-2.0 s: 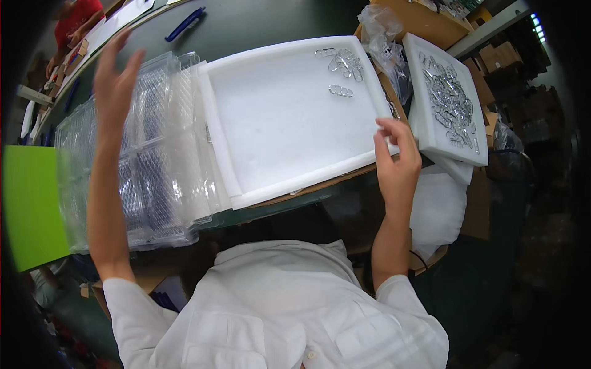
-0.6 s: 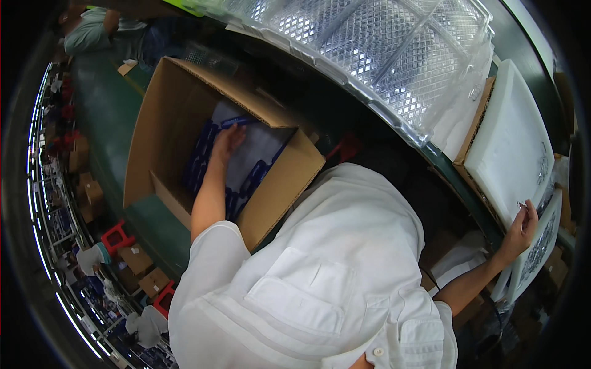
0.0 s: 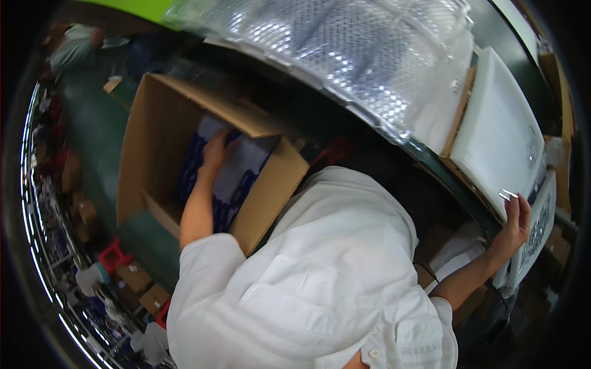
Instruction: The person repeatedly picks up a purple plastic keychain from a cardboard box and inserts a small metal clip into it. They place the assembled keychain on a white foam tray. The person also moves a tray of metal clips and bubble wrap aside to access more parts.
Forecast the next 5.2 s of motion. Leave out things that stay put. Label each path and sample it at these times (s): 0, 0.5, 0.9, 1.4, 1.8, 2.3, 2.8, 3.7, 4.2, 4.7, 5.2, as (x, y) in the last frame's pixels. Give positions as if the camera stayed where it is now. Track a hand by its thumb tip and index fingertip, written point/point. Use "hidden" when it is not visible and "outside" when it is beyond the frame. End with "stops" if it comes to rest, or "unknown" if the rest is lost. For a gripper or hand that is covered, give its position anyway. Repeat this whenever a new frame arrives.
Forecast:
purple plastic housing: (231, 137) (273, 157) (411, 197) (417, 194) (416, 194) (417, 191) (417, 191) (422, 212) (440, 174) outside outside
silver metal clip: (508, 196) (474, 197) (457, 210) (449, 204) (448, 205) (443, 200) (438, 205) (465, 226) (485, 190) hidden hidden
left hand: (234, 144)/(227, 129) (277, 165)/(309, 147) (416, 215)/(431, 201) (414, 208)/(433, 197) (414, 205)/(432, 195) (422, 202)/(430, 192) (430, 200)/(422, 202) (419, 232)/(459, 203) (454, 191)/(490, 170) outside (165, 110)/(163, 101)
right hand: (516, 200)/(518, 193) (478, 194)/(486, 187) (460, 206)/(469, 203) (455, 200)/(462, 202) (453, 200)/(462, 205) (457, 198)/(474, 198) (446, 200)/(457, 196) (465, 220)/(485, 218) (490, 212)/(512, 208) (515, 215)/(524, 211) (531, 159)/(534, 153)

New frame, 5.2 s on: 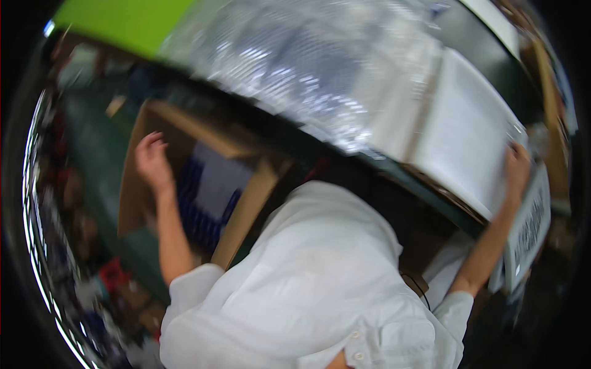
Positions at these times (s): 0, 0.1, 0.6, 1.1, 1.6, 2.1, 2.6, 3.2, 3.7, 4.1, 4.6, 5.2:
purple plastic housing: hidden hidden (234, 205) (221, 173) (203, 171) (355, 171) (407, 204) (411, 196) (400, 196) (417, 213) (430, 214) outside
silver metal clip: hidden hidden (508, 161) (495, 178) (478, 191) (436, 207) (415, 203) (408, 197) (396, 194) (426, 206) (435, 214) hidden
left hand: (157, 141)/(154, 133) (187, 170)/(187, 166) (234, 209)/(230, 203) (217, 183)/(218, 186) (204, 181)/(199, 172) (338, 185)/(357, 173) (382, 212)/(397, 204) (385, 204)/(399, 192) (390, 196)/(391, 201) (385, 224)/(408, 197) (402, 223)/(436, 195) outside
right hand: (512, 150)/(515, 143) (510, 145)/(513, 138) (510, 168)/(511, 161) (500, 188)/(503, 180) (489, 198)/(492, 190) (448, 207)/(459, 201) (426, 201)/(435, 199) (429, 191)/(445, 181) (402, 195)/(414, 186) (426, 211)/(443, 202) (441, 210)/(461, 197) (503, 200)/(510, 193)

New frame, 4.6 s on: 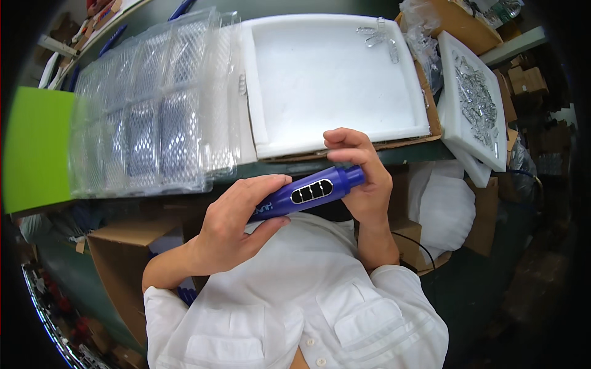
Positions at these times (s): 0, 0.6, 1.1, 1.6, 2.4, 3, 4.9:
purple plastic housing: (305, 194) outside outside outside outside outside hidden
purple plastic housing: hidden hidden hidden hidden (188, 247) (178, 244) (290, 188)
silver metal clip: hidden hidden hidden (382, 75) (387, 92) (382, 101) (287, 191)
left hand: (282, 220)/(283, 178) outside (86, 221)/(80, 214) (173, 272)/(168, 271) (186, 248)/(184, 253) (179, 251)/(175, 244) (278, 197)/(284, 198)
right hand: (329, 176)/(331, 153) (415, 109)/(418, 96) (382, 26)/(382, 21) (392, 76)/(388, 70) (384, 93)/(385, 87) (393, 96)/(392, 89) (294, 183)/(299, 165)

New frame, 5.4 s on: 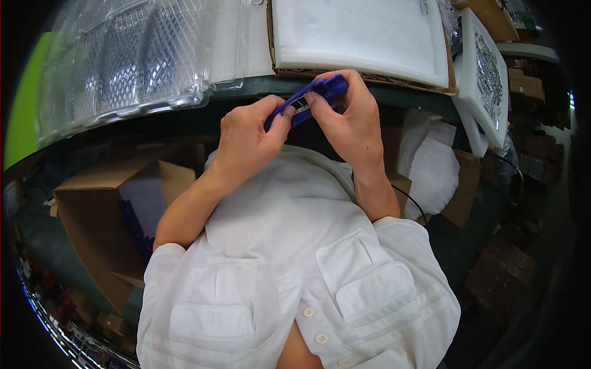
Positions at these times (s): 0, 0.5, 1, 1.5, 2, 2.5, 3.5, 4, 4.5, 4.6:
purple plastic housing: (304, 103) (313, 112) (311, 103) (331, 129) (340, 116) (361, 132) (362, 138) (354, 137) (358, 146) (353, 145)
silver metal clip: (300, 105) (313, 110) (327, 118) (344, 129) (351, 112) (366, 128) (370, 133) (356, 145) (358, 157) (351, 156)
left hand: (289, 111)/(288, 114) (307, 118)/(299, 125) (302, 113)/(297, 120) (285, 155)/(304, 111) (301, 146)/(319, 97) (315, 178)/(352, 136) (329, 177)/(343, 126) (334, 157)/(337, 143) (339, 163)/(347, 135) (334, 166)/(342, 139)
right hand: (309, 95)/(322, 81) (316, 111)/(325, 93) (314, 97)/(322, 83) (351, 121)/(369, 100) (362, 109)/(376, 86) (371, 112)/(381, 89) (375, 121)/(389, 104) (386, 137)/(393, 87) (360, 160)/(363, 120) (354, 163)/(358, 121)

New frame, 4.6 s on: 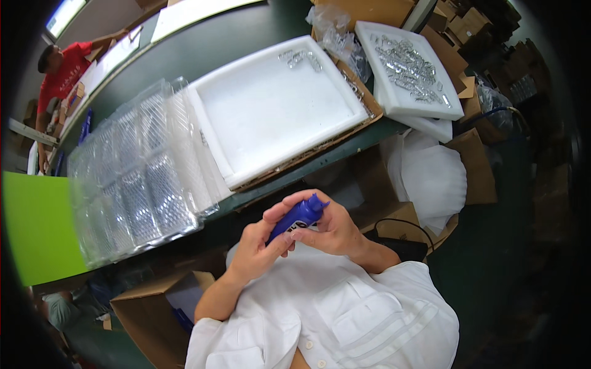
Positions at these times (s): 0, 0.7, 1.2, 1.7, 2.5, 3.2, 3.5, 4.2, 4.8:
purple plastic housing: (296, 218) (276, 206) (276, 195) (248, 195) (247, 212) (255, 206) (271, 212) stops
silver metal clip: (298, 226) (275, 210) (279, 198) (375, 118) hidden hidden hidden hidden hidden
silver metal clip: hidden hidden hidden hidden (322, 69) (311, 126) (273, 201) (268, 213) (272, 218)
left hand: (293, 237)/(296, 215) (268, 216)/(274, 208) (270, 204)/(258, 200) (237, 196)/(260, 195) (227, 218)/(256, 203) (234, 204)/(261, 192) (267, 231)/(273, 198) (268, 230)/(275, 205) (270, 224)/(277, 222)
right hand: (294, 231)/(285, 203) (273, 215)/(273, 185) (285, 207)/(277, 184) (390, 125)/(389, 118) (326, 67)/(321, 60) (314, 115)/(314, 107) (287, 189)/(283, 180) (280, 199)/(281, 197) (276, 207)/(279, 187)

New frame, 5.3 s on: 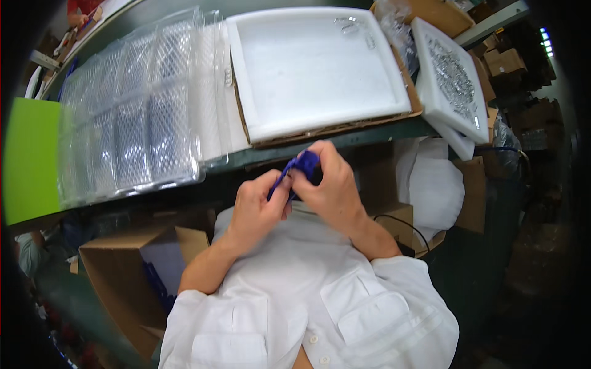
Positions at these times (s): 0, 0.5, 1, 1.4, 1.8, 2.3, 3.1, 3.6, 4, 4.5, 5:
purple plastic housing: (294, 175) (287, 196) (292, 197) (293, 199) (280, 190) (170, 10) hidden hidden (97, 38) stops
purple plastic housing: hidden hidden hidden hidden hidden hidden hidden (162, 273) (165, 281) (151, 277) (131, 262)
silver metal clip: (293, 185) (294, 185) (300, 185) (298, 175) (288, 162) hidden hidden hidden hidden hidden hidden
silver metal clip: hidden hidden hidden hidden hidden hidden hidden (378, 66) (367, 78) (344, 91) (338, 117)
open cardboard box: (139, 281) (139, 281) (139, 281) (139, 281) (139, 281) (139, 281) (165, 286) (150, 288) stops
left hand: (289, 179)/(291, 192) (264, 199)/(294, 193) (277, 220)/(266, 174) (283, 218)/(278, 180) (258, 194)/(269, 162) outside (202, 324)/(192, 325) (164, 279)/(168, 276) (162, 284)/(163, 283) (145, 280)/(140, 269) (115, 263)/(126, 232)
right hand: (295, 170)/(309, 156) (303, 169)/(305, 144) (317, 173)/(316, 140) (317, 166)/(316, 132) (326, 152)/(325, 119) (379, 110)/(380, 91) (376, 29)/(380, 23) (385, 69)/(379, 57) (373, 80)/(369, 72) (354, 89)/(353, 83) (350, 103)/(350, 96)

